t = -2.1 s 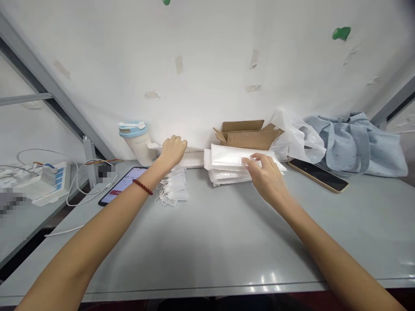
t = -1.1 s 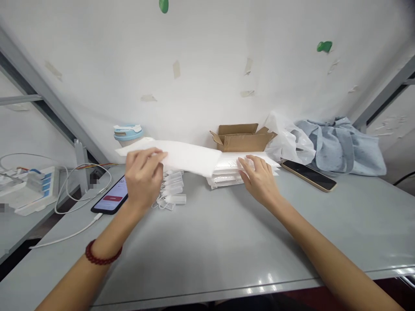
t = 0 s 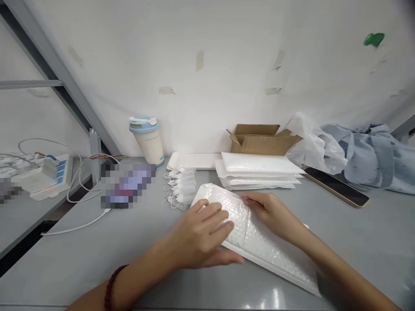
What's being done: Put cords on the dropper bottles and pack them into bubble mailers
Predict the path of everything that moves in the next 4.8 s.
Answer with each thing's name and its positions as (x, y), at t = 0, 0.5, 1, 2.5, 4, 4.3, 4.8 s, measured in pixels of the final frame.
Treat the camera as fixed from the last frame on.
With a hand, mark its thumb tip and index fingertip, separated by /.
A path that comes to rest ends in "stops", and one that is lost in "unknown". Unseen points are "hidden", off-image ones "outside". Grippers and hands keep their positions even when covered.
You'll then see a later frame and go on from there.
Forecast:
white bubble mailer: (256, 238) (253, 226) (257, 226) (261, 217) (258, 225) (257, 225) (250, 219)
small dropper bottle with cord: hidden hidden hidden (206, 198) (208, 212) (209, 214) hidden
left hand: (240, 248)/(232, 225) (215, 207)/(216, 209) (219, 217)/(212, 232) (212, 202)/(213, 202) (221, 218)/(221, 219) (221, 226)/(219, 226) (214, 209)/(206, 213)
right hand: (244, 200)/(231, 200) (238, 208)/(232, 194) (236, 243)/(217, 206) (241, 222)/(226, 196) (244, 231)/(222, 208) (243, 237)/(220, 211) (241, 227)/(223, 203)

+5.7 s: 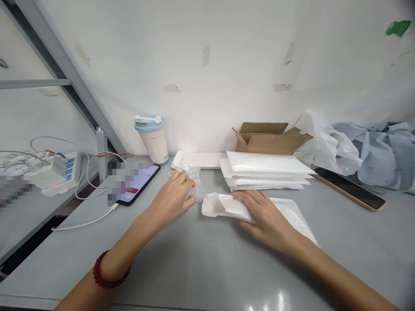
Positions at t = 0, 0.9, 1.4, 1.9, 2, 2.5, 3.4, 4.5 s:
white bubble mailer: (259, 215) (260, 208) (262, 213) (259, 217) (257, 217) (258, 225) (292, 213) (340, 267)
small dropper bottle with cord: (194, 196) (205, 193) (214, 194) (210, 199) hidden hidden hidden hidden
left hand: (190, 192)/(195, 189) (211, 194)/(210, 197) (213, 194)/(217, 189) (221, 207)/(210, 188) (222, 210)/(214, 191) (228, 227)/(210, 226) (233, 224)/(248, 231) (246, 246)/(254, 257)
right hand: (246, 217)/(231, 198) (248, 214)/(237, 190) (247, 216)/(236, 192) (246, 221)/(232, 199) (247, 222)/(233, 199) (242, 237)/(221, 216) (282, 219)/(262, 189) (306, 249)/(270, 202)

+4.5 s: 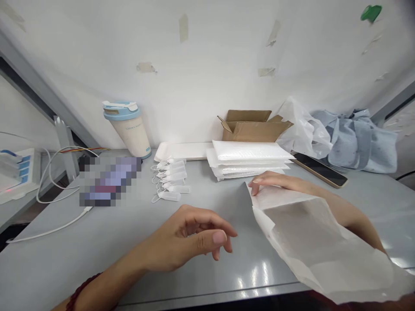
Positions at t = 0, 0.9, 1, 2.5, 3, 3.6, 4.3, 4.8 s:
white bubble mailer: (314, 242) (284, 188) (280, 182) (248, 195) (250, 200) (253, 203) (249, 209) (232, 209)
small dropper bottle with cord: (170, 196) hidden hidden (181, 188) (212, 204) (209, 207) hidden hidden
left hand: (230, 235)/(239, 243) (194, 204)/(201, 197) (178, 199)/(190, 197) (179, 191)/(177, 186) (210, 211)/(216, 199) (213, 215)/(210, 215) (219, 213)/(210, 194) (204, 207)/(191, 208)

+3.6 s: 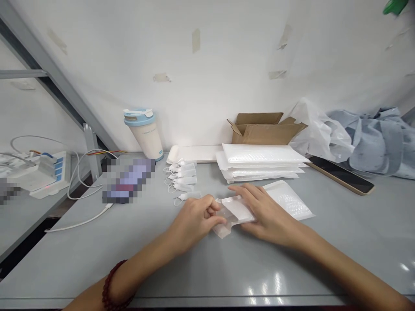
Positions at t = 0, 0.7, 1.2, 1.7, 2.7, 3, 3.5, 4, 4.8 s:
white bubble mailer: (265, 206) (261, 212) (243, 211) (246, 217) (272, 203) (271, 205) (279, 227) (274, 196) (278, 196)
left hand: (223, 217)/(220, 216) (230, 215)/(220, 196) (215, 208)/(202, 209) (212, 226)/(212, 209) (228, 228)/(234, 221) (239, 221)/(233, 242) (238, 217)/(235, 231) (241, 205)/(244, 212) (205, 158)/(204, 154)
right hand: (242, 218)/(228, 190) (242, 227)/(224, 200) (240, 211)/(224, 198) (230, 220)/(218, 207) (244, 211)/(236, 218) (246, 206)/(244, 208) (244, 205)/(249, 199) (267, 216)/(256, 212) (250, 222)/(253, 205)

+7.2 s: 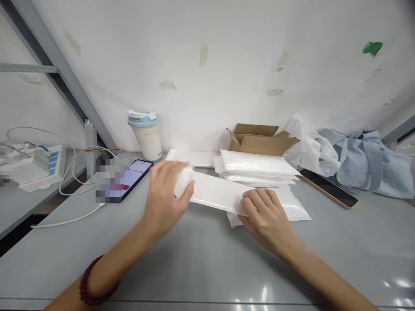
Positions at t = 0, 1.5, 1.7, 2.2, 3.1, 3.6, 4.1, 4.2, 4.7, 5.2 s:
white bubble mailer: (213, 190) (261, 218) (259, 218) (261, 215) (257, 216) (253, 218) (256, 219) (256, 219) (253, 226) (258, 225)
small dropper bottle with cord: hidden (181, 172) (180, 172) (183, 167) (167, 215) (188, 201) (206, 208) hidden hidden hidden
left hand: (193, 185)/(192, 169) (170, 174)/(168, 171) (170, 173)/(168, 171) (171, 165)/(170, 163) (189, 187)/(189, 191) (188, 192)/(185, 194) (212, 214)/(220, 216) (211, 211)/(218, 211) (173, 164)/(176, 161) (178, 165)/(179, 168)
right hand: (248, 204)/(245, 211) (237, 221)/(228, 202) (237, 222)/(228, 203) (238, 222)/(228, 201) (236, 220)/(227, 199) (235, 219)/(226, 200) (235, 224)/(224, 204) (235, 225)/(223, 204) stops

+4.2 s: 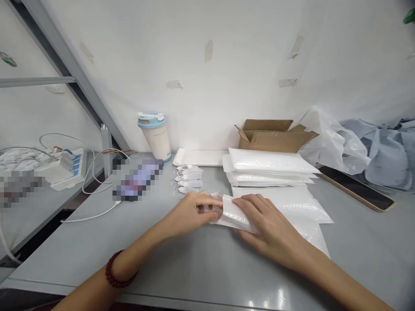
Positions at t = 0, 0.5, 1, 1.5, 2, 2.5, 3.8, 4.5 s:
white bubble mailer: (267, 221) (263, 225) (265, 223) (266, 213) (266, 221) (267, 225) (246, 218) (259, 216)
small dropper bottle with cord: hidden (190, 169) (192, 168) (205, 187) (216, 207) hidden hidden hidden
left hand: (219, 211)/(226, 210) (180, 163)/(183, 160) (185, 164)/(186, 167) (195, 178)/(196, 183) (218, 209)/(221, 215) (223, 215)/(224, 224) (223, 208)/(219, 213) (227, 211)/(222, 227)

